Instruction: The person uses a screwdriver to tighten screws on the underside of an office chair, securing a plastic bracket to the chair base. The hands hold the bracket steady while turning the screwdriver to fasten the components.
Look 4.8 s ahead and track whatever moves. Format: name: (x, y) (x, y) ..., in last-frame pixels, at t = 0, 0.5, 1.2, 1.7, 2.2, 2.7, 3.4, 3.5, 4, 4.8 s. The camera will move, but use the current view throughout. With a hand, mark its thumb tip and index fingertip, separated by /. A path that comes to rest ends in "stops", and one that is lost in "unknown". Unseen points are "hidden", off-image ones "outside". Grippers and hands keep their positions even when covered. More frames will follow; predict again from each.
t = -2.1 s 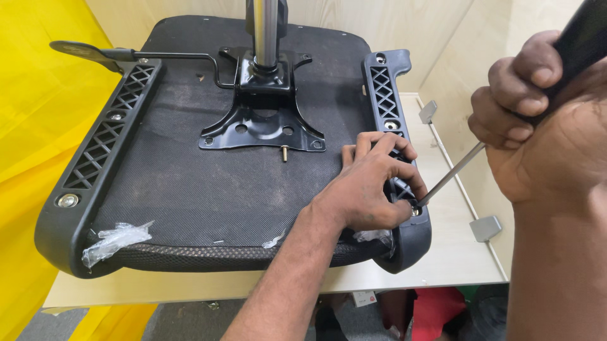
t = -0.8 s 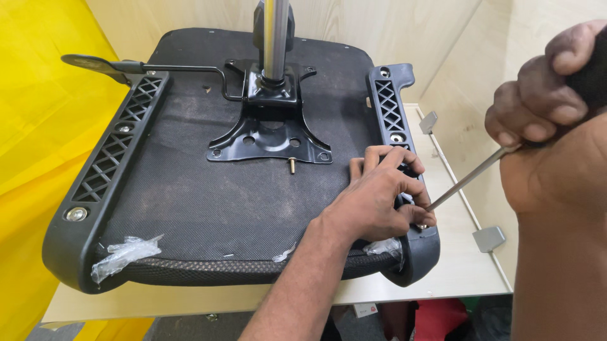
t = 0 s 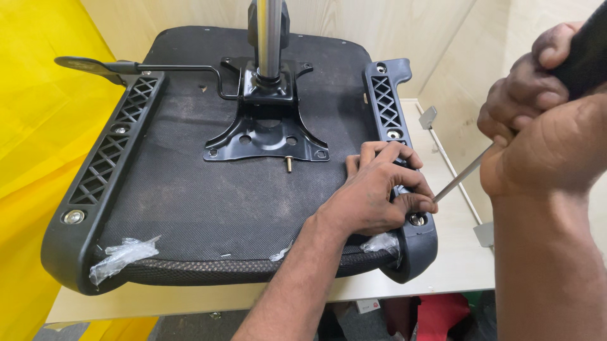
black-handled screwdriver: (531, 114) (532, 112) (530, 114) (538, 117) (535, 114) (554, 116) (549, 115) (530, 110) (543, 123) (523, 117)
left hand: (433, 217)/(430, 209) (430, 223)/(430, 213) (432, 228)/(428, 216) (426, 222)/(431, 216) (400, 216)/(436, 207) (404, 223)/(435, 211) (441, 226)/(431, 212) (437, 226)/(427, 212) (437, 228)/(431, 212) (430, 225)/(430, 214)
right hand: (594, 79)/(536, 101) (600, 63)/(539, 91) (592, 66)/(531, 89) outside/(552, 106) outside/(547, 88) outside/(581, 78) outside/(585, 124) outside/(578, 120) outside/(570, 106) outside/(571, 111)

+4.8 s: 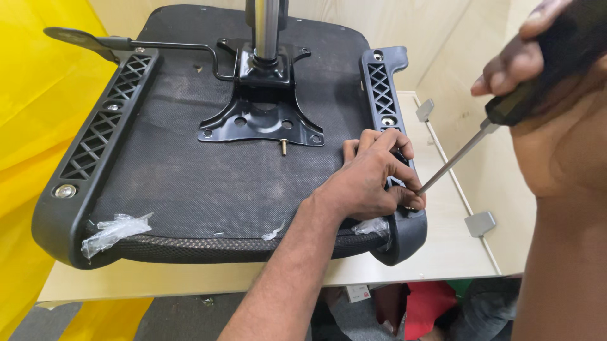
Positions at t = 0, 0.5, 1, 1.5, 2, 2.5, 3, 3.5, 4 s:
black-handled screwdriver: (517, 104) (537, 103) (534, 109) (546, 132) (531, 115) (534, 123) (532, 114) (532, 128) hidden
left hand: (420, 212)/(420, 201) (425, 216)/(420, 200) (428, 217)/(420, 205) (430, 219)/(420, 205) (429, 217)/(416, 206) (428, 213)/(428, 202) (429, 215)/(423, 202) (434, 219)/(423, 206) (436, 221)/(419, 206)
right hand: outside/(565, 99) outside/(577, 67) outside/(606, 85) outside/(600, 91) (594, 43)/(596, 81) (590, 36)/(590, 72) (584, 39)/(589, 87) (586, 45)/(593, 92) unknown

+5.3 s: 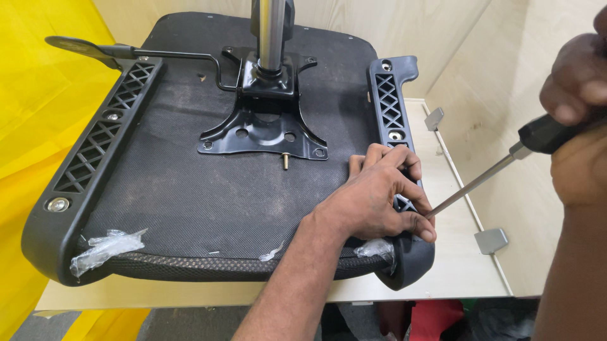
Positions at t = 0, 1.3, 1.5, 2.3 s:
black-handled screwdriver: (544, 134) (532, 117) (538, 128) (530, 116)
left hand: (431, 241)/(433, 221) (436, 242)/(426, 221) (436, 247)/(424, 221) (407, 215)/(437, 213)
right hand: outside outside/(580, 55) outside/(577, 68) outside/(594, 66)

